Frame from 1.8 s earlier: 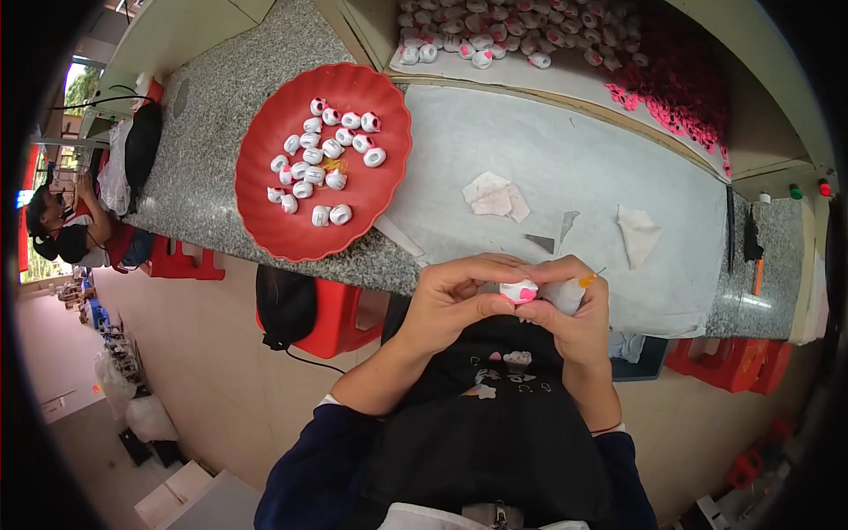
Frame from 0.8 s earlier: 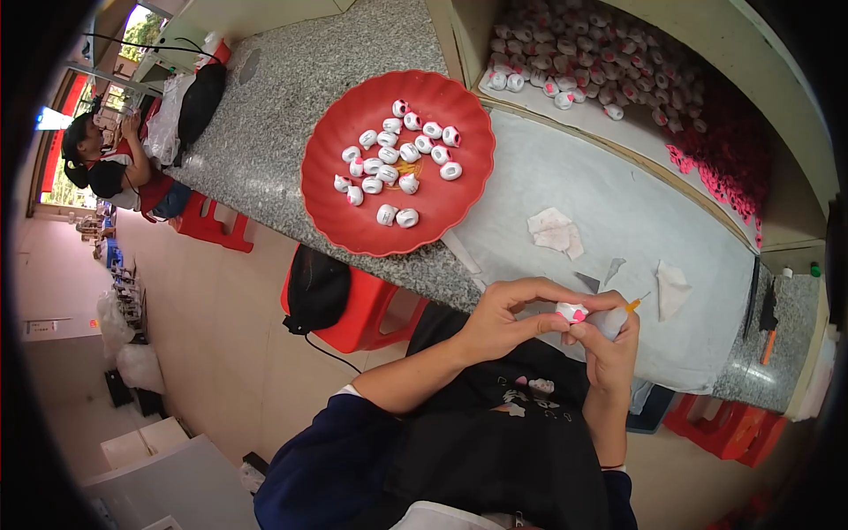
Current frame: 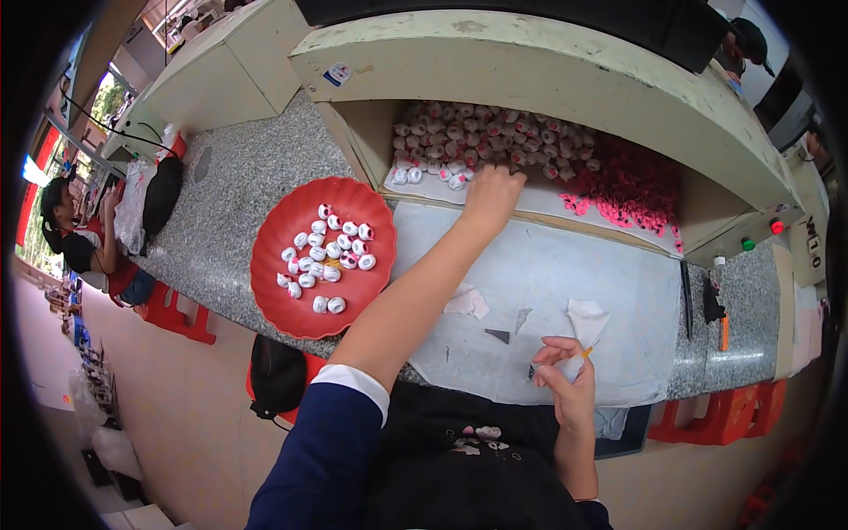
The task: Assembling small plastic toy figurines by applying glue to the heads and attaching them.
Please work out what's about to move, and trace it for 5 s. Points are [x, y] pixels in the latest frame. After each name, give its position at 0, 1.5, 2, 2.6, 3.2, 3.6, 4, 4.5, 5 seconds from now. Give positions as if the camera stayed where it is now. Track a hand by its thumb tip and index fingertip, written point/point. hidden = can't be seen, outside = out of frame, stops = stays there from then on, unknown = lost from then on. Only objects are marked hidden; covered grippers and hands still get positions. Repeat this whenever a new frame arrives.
glue bottle with orange nozzle: [572, 367] [526, 403] [521, 405] [521, 406] [521, 410] [555, 365] [591, 201] [577, 302] [532, 363]
white toy head with pink bow: hidden hidden [455, 346] [458, 348] [460, 352] [435, 326] [429, 319] [445, 325] [461, 343]
small pink plastic part: hidden hidden hidden hidden hidden hidden hidden [546, 290] [482, 363]
right hand: [540, 370]/[547, 343] [492, 415]/[539, 392] [488, 420]/[535, 395] [485, 421]/[535, 398] [482, 423]/[527, 400] [535, 371]/[565, 351] [581, 205]/[593, 194] [546, 302]/[545, 285] [491, 367]/[501, 359]

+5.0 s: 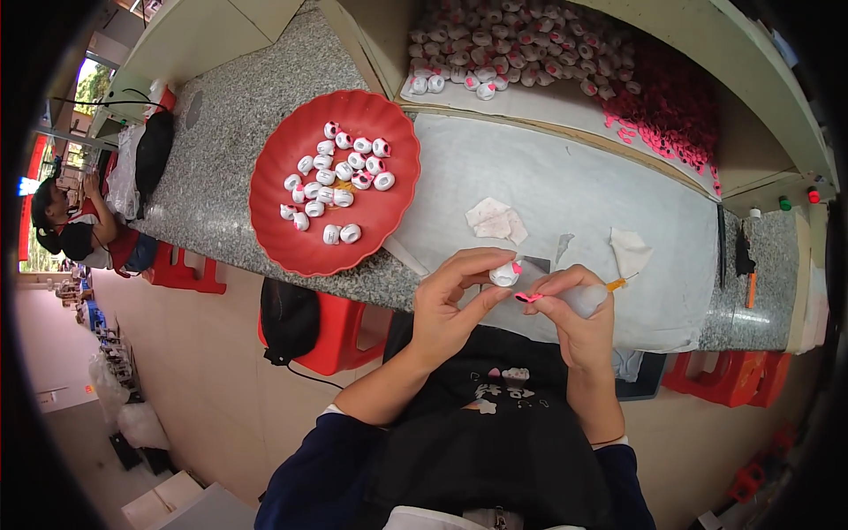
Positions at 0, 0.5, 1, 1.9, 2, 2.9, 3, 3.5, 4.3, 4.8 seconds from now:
glue bottle with orange nozzle: [584, 299] [574, 293] [560, 303] [563, 289] [567, 290] [562, 320] [559, 318] [567, 295] [628, 278] [643, 294]
white toy head with pink bow: [505, 273] [513, 281] [504, 282] [520, 284] [523, 285] [527, 282] [528, 282] [530, 280] hidden hidden
white toy head with pink bow: hidden hidden hidden [594, 88] [594, 88] [594, 88] [594, 88] [594, 88] [594, 88] [570, 138]
folded white tissue: [631, 252] [631, 252] [631, 252] [631, 252] [631, 252] [528, 277] [524, 281] [645, 263] stops
left hand: [506, 292]/[505, 256] [509, 298]/[515, 271] [495, 298]/[501, 268] [512, 299]/[522, 269] [514, 298]/[524, 268] [515, 293]/[521, 263] [516, 293]/[522, 263] [519, 293]/[530, 262] [451, 161]/[456, 128] [598, 94]/[603, 88]
right hand: [537, 302]/[549, 292] [530, 296]/[540, 289] [517, 307]/[531, 272] [529, 299]/[531, 276] [530, 299]/[532, 275] [537, 297]/[542, 283] [540, 298]/[542, 287] [533, 300]/[545, 263] [599, 272]/[606, 249] [613, 286]/[626, 261]

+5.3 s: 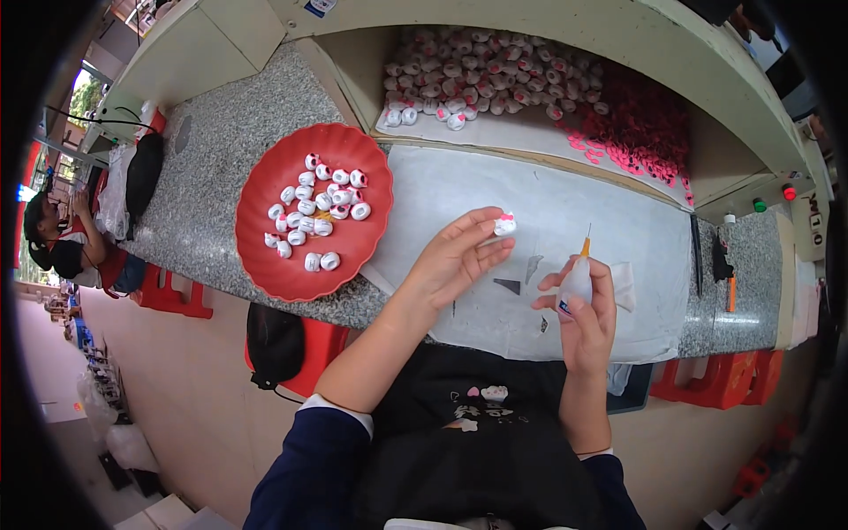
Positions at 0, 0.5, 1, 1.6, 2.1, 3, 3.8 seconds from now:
glue bottle with orange nozzle: [575, 288] [584, 301] [550, 361] [544, 362] [542, 365] [582, 302] [603, 175]
white toy head with pink bow: [504, 225] [471, 285] [466, 295] [467, 297] [472, 299] [438, 278] [449, 282]
left hand: [489, 223]/[500, 213] [471, 303]/[475, 273] [469, 315]/[462, 275] [472, 319]/[464, 279] [476, 321]/[468, 281] [445, 300]/[432, 261] [456, 305]/[447, 265]
right hand: [572, 297]/[574, 263] [579, 318]/[595, 281] [514, 379]/[567, 350] [511, 382]/[562, 354] [509, 389]/[560, 358] [568, 311]/[591, 292] [591, 173]/[598, 158]

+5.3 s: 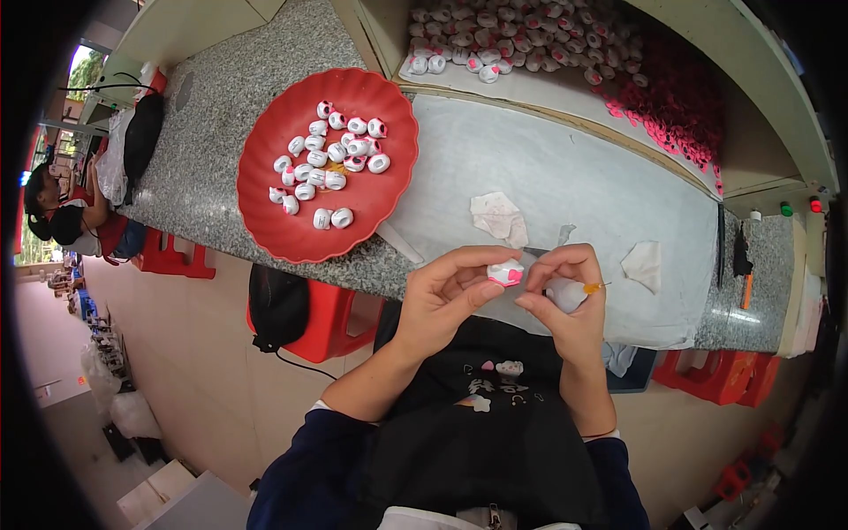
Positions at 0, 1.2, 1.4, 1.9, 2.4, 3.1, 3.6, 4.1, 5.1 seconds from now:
glue bottle with orange nozzle: [566, 294] [571, 305] [536, 276] [607, 294] [617, 288] [590, 294] [610, 291] [605, 349] [596, 360]
white toy head with pink bow: [505, 273] [527, 300] [478, 260] [372, 181] stops
white toy head with pink bow: [594, 77] [594, 77] [594, 77] [585, 96] [575, 116] [507, 270] [525, 266] [519, 275] [523, 279]
left hand: [499, 289]/[503, 256] [509, 313]/[515, 285] [474, 277]/[472, 247] [582, 86]/[597, 77] [568, 108]/[575, 98] [494, 243]/[504, 246] [518, 278]/[529, 258] [515, 296]/[513, 251] [521, 302]/[519, 257]
right hand: [520, 300]/[542, 259] [527, 315]/[531, 285] [496, 287]/[498, 237] [580, 303]/[610, 240] [609, 300]/[609, 264] [601, 303]/[605, 265] [625, 304]/[615, 272] [568, 362]/[619, 334] [563, 376]/[613, 352]

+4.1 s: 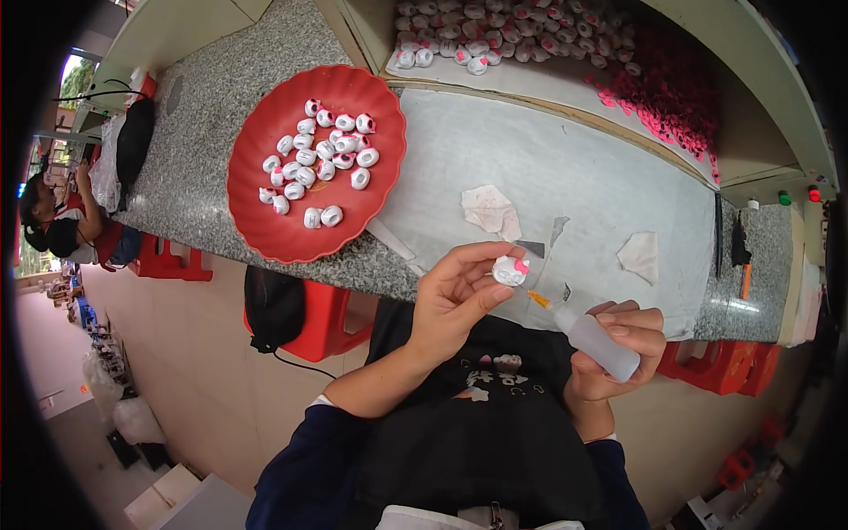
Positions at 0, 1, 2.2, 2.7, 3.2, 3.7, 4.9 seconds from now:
glue bottle with orange nozzle: [600, 344] [591, 356] [639, 274] [614, 108] [604, 242] [595, 280] [586, 296]
white toy head with pink bow: [510, 270] [515, 273] [474, 230] [454, 227] [518, 245] [525, 263] [533, 277]
small pink plastic part: hidden hidden hidden hidden [571, 230] [558, 259] [531, 288]
left hand: [507, 292]/[504, 246] [514, 298]/[511, 252] [467, 256]/[453, 213] [444, 249]/[428, 206] [509, 267]/[507, 218] [521, 285]/[517, 241] [523, 298]/[528, 263]
right hand: [562, 359]/[614, 329] [557, 373]/[609, 348] [618, 282]/[646, 254] [609, 113]/[617, 103] [575, 236]/[576, 234] [562, 271]/[568, 265] [543, 291]/[560, 279]

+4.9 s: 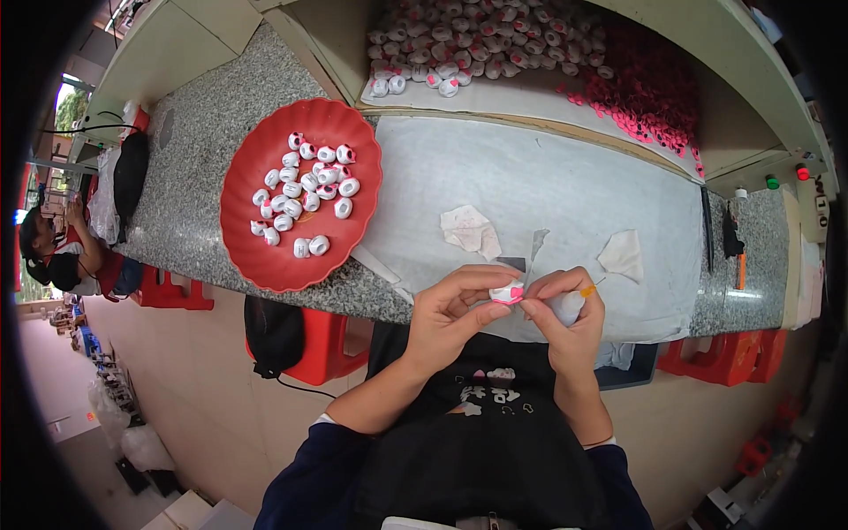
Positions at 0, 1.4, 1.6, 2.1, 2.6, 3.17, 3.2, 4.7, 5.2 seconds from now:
glue bottle with orange nozzle: [567, 306] [556, 310] [557, 310] [565, 320] [561, 297] [618, 303] [619, 303] [571, 370] [570, 372]
white toy head with pink bow: [506, 293] [517, 303] [516, 303] [525, 323] [309, 222] hidden hidden hidden hidden
left hand: [504, 312]/[505, 279] [506, 319]/[513, 289] [506, 319]/[513, 289] [514, 344]/[524, 311] [333, 240]/[313, 212] [524, 74]/[522, 66] [524, 79]/[518, 74] [483, 308]/[482, 265] [483, 310]/[481, 266]
right hand: [524, 304]/[540, 291] [524, 318]/[522, 292] [524, 316]/[522, 289] [528, 337]/[528, 308] [536, 302]/[552, 241] [616, 313]/[624, 278] [617, 311]/[623, 277] [532, 391]/[589, 357] [530, 389]/[585, 362]

